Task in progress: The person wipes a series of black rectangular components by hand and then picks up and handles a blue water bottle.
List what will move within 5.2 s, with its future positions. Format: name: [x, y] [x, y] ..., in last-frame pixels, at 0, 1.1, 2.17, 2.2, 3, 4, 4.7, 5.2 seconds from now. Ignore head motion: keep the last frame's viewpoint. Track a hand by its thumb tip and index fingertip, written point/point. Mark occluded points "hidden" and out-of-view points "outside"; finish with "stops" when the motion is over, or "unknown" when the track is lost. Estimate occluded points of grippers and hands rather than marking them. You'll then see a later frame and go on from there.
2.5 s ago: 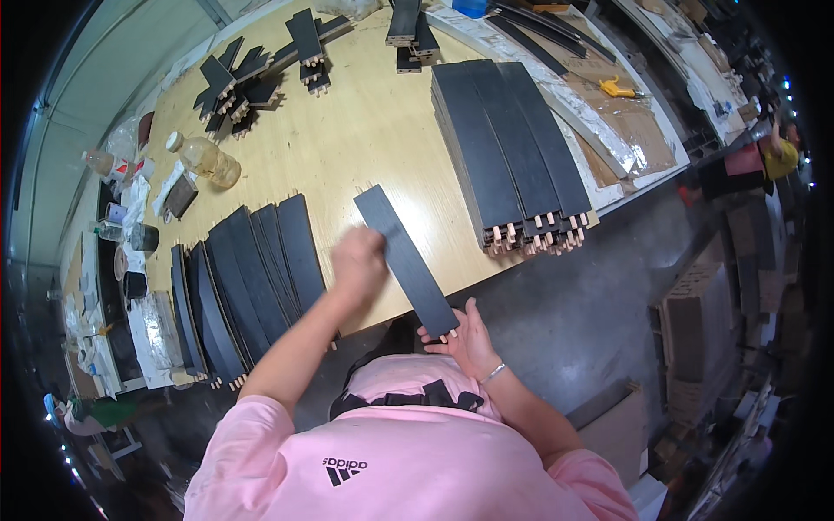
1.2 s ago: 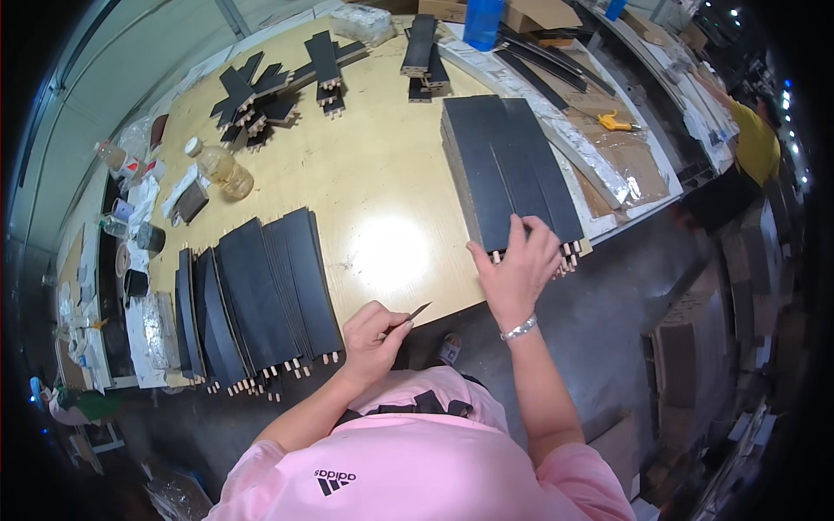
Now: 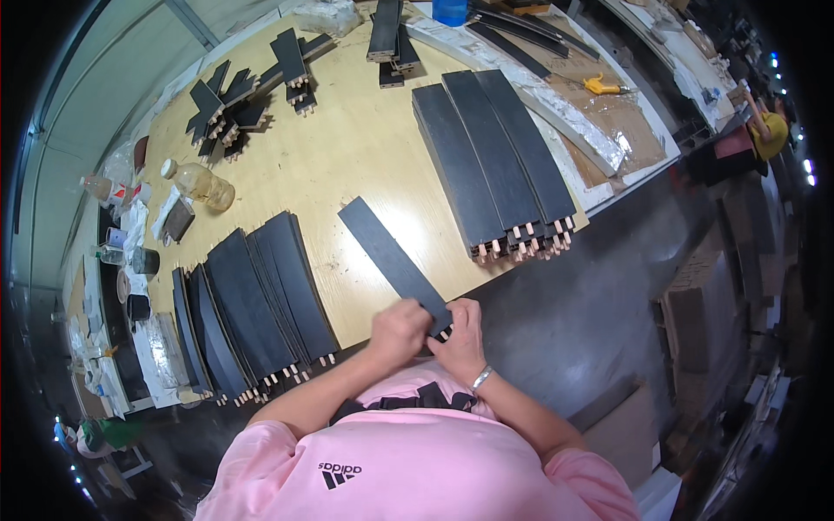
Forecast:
small metal scraper blade: hidden [356, 208] [428, 325] [421, 322] [419, 302] [408, 287] [388, 275] [384, 237]
black slat with dowels: [395, 264] [404, 273] [386, 263] [373, 263] [282, 281] stops
black slat with dowels: [457, 164] [457, 164] [457, 164] [457, 164] [456, 162] [456, 169] [437, 220] [417, 264]
left hand: [417, 315]/[417, 317] [353, 218]/[349, 220] [427, 333]/[425, 327] [422, 331]/[420, 324] [410, 314]/[407, 309] [401, 300]/[398, 298] [382, 290]/[380, 289] [375, 246]/[371, 247]
right hand: [430, 339]/[449, 308] [455, 324]/[428, 335] [431, 323]/[425, 319] [421, 323]/[414, 320] [464, 242]/[490, 213] [475, 255]/[498, 242] [459, 311]/[481, 297] [454, 334]/[466, 321]

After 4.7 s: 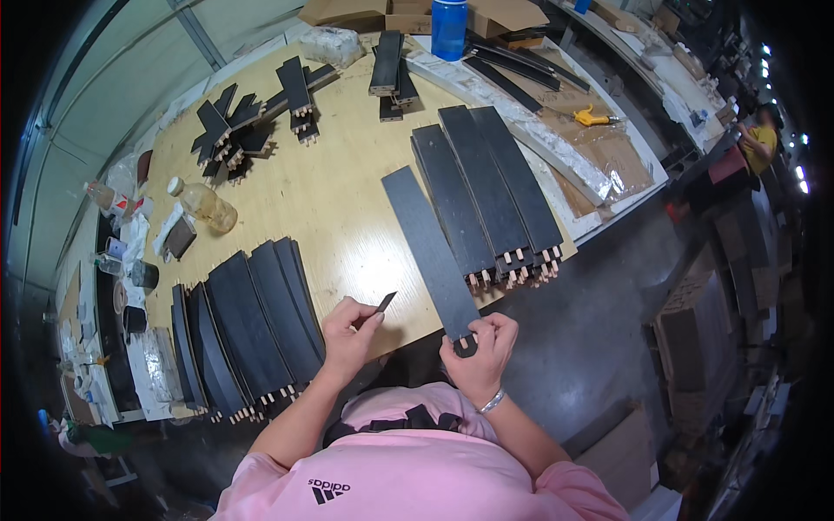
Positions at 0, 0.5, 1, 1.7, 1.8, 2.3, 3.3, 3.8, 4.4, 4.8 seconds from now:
small metal scraper blade: [384, 303] [380, 267] [390, 271] [411, 286] hidden hidden [354, 233] [391, 249] [394, 235] [377, 253]
black slat with dowels: [431, 251] [412, 293] [418, 299] [408, 289] [404, 289] [405, 290] [418, 305] [427, 306] [431, 309] [420, 318]
left hand: [379, 318]/[377, 316] [372, 276]/[368, 276] [376, 276]/[372, 277] [403, 302]/[403, 302] [432, 338]/[432, 338] [442, 351]/[444, 352] [356, 245]/[354, 247] [376, 248]/[372, 250] [386, 242]/[383, 243] [369, 263]/[367, 266]
right hand: [452, 338]/[473, 324] [447, 361]/[459, 348] [442, 358]/[469, 338] [434, 355]/[460, 333] [437, 358]/[462, 334] [478, 365]/[487, 342] [444, 370]/[464, 342] [450, 372]/[470, 345] [475, 356]/[449, 364] [469, 354]/[445, 363]

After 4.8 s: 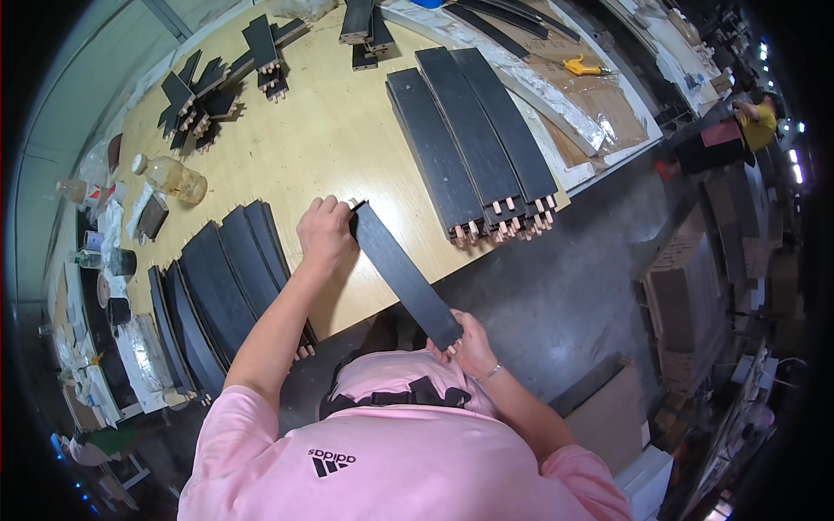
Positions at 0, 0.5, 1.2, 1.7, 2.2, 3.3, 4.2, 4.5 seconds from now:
small metal scraper blade: [356, 207] [347, 196] [403, 262] [353, 194] [352, 193] [483, 311] [515, 317] [517, 326]
black slat with dowels: [405, 275] [388, 245] [395, 256] [408, 269] [405, 273] [497, 303] [544, 323] [540, 329]
left hand: [348, 219]/[346, 222] [351, 220]/[352, 221] [392, 265]/[390, 264] [350, 212]/[348, 213] [349, 201]/[351, 208] [469, 321]/[465, 315] [507, 327]/[498, 329] [505, 338]/[499, 335]
right hand: [459, 312]/[434, 323] [445, 276]/[411, 299] [440, 314]/[430, 317] [451, 329]/[442, 333] [446, 335]/[451, 339] [488, 313]/[492, 290] [539, 326]/[547, 309] [534, 330]/[544, 314]

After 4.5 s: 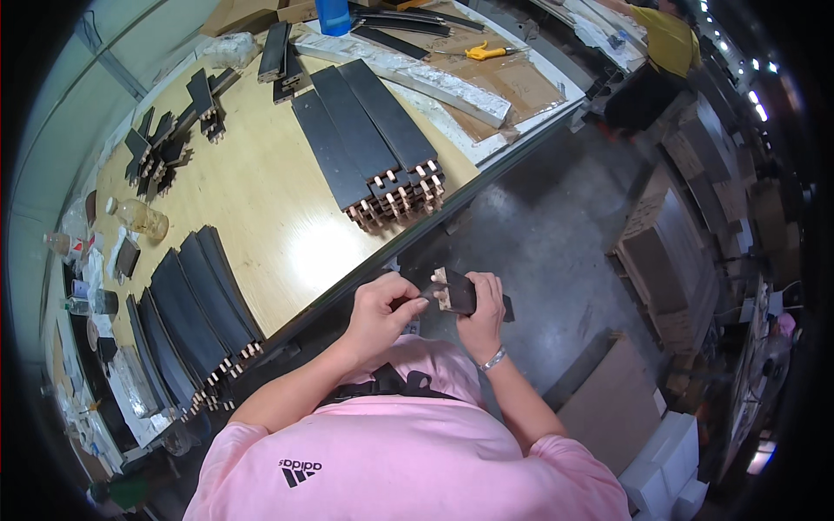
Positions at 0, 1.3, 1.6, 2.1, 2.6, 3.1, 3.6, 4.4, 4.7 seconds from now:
small metal scraper blade: [431, 292] [343, 324] [359, 347] [350, 335] [359, 347] [354, 342] [356, 344] [356, 350] [354, 351]
black slat with dowels: [465, 294] [409, 322] [407, 323] [412, 327] [410, 332] [419, 334] [409, 339] stops
left hand: [422, 305]/[415, 303] [334, 337]/[328, 335] [351, 358]/[343, 354] [344, 347]/[336, 347] [346, 356]/[339, 352] stops
right hand: [466, 300]/[468, 279] [404, 324]/[406, 307] [409, 331]/[405, 312] [418, 334]/[415, 314] [416, 342]/[408, 321] [413, 347]/[409, 325] [409, 341]/[407, 324] stops

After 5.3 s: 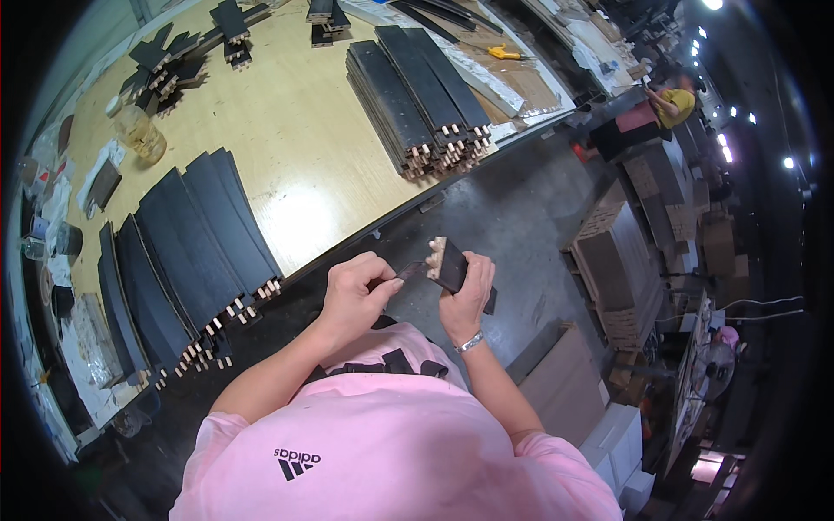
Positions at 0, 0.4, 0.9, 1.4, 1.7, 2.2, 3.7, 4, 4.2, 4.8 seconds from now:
small metal scraper blade: [409, 271] [413, 276] [414, 271] [413, 268] [410, 269] [420, 286] [386, 280] [342, 310] [323, 318] [301, 327]
black slat with dowels: [456, 271] [456, 271] [453, 276] [450, 280] [450, 279] [455, 288] [442, 278] [414, 234] [356, 179] [215, 211]
left hand: [397, 289]/[391, 284] [404, 289]/[396, 289] [405, 286]/[397, 283] [404, 282]/[395, 278] [396, 283]/[386, 281] [406, 295]/[397, 296] [380, 294]/[372, 296] [345, 317]/[338, 320] [332, 322]/[326, 325] [318, 328]/[312, 330]
right hand: [449, 278]/[461, 256] [453, 278]/[461, 258] [448, 287]/[453, 263] [443, 295]/[443, 271] [444, 292]/[452, 265] [441, 288]/[464, 273] [431, 281]/[453, 271] [393, 250]/[433, 213] [342, 196]/[380, 150] [245, 233]/[208, 233]

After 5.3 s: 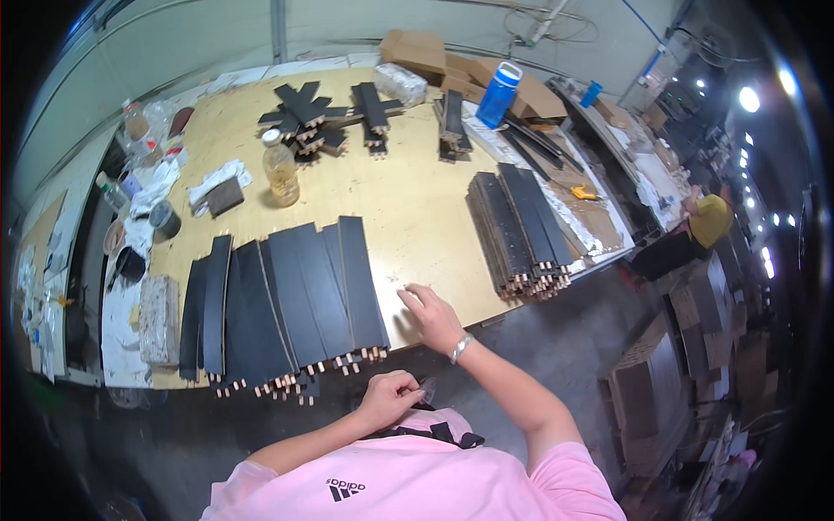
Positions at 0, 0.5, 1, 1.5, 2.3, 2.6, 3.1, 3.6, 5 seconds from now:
small metal scraper blade: [426, 388] [456, 342] [450, 282] [439, 279] [457, 288] [457, 288] [457, 288] hidden hidden
left hand: [421, 394]/[414, 392] [442, 343]/[442, 342] [433, 287]/[431, 287] [422, 287]/[421, 278] [540, 354]/[541, 350] [537, 341]/[544, 360] [586, 384]/[594, 372] [592, 314]/[602, 332] [539, 253]/[532, 249]
right hand: [415, 315]/[402, 295] [475, 456]/[475, 451] [466, 455]/[464, 458] [509, 421]/[509, 422] [546, 353]/[532, 339] [541, 362]/[543, 347] [575, 359]/[558, 348] [604, 319]/[605, 308] [555, 133]/[552, 135]

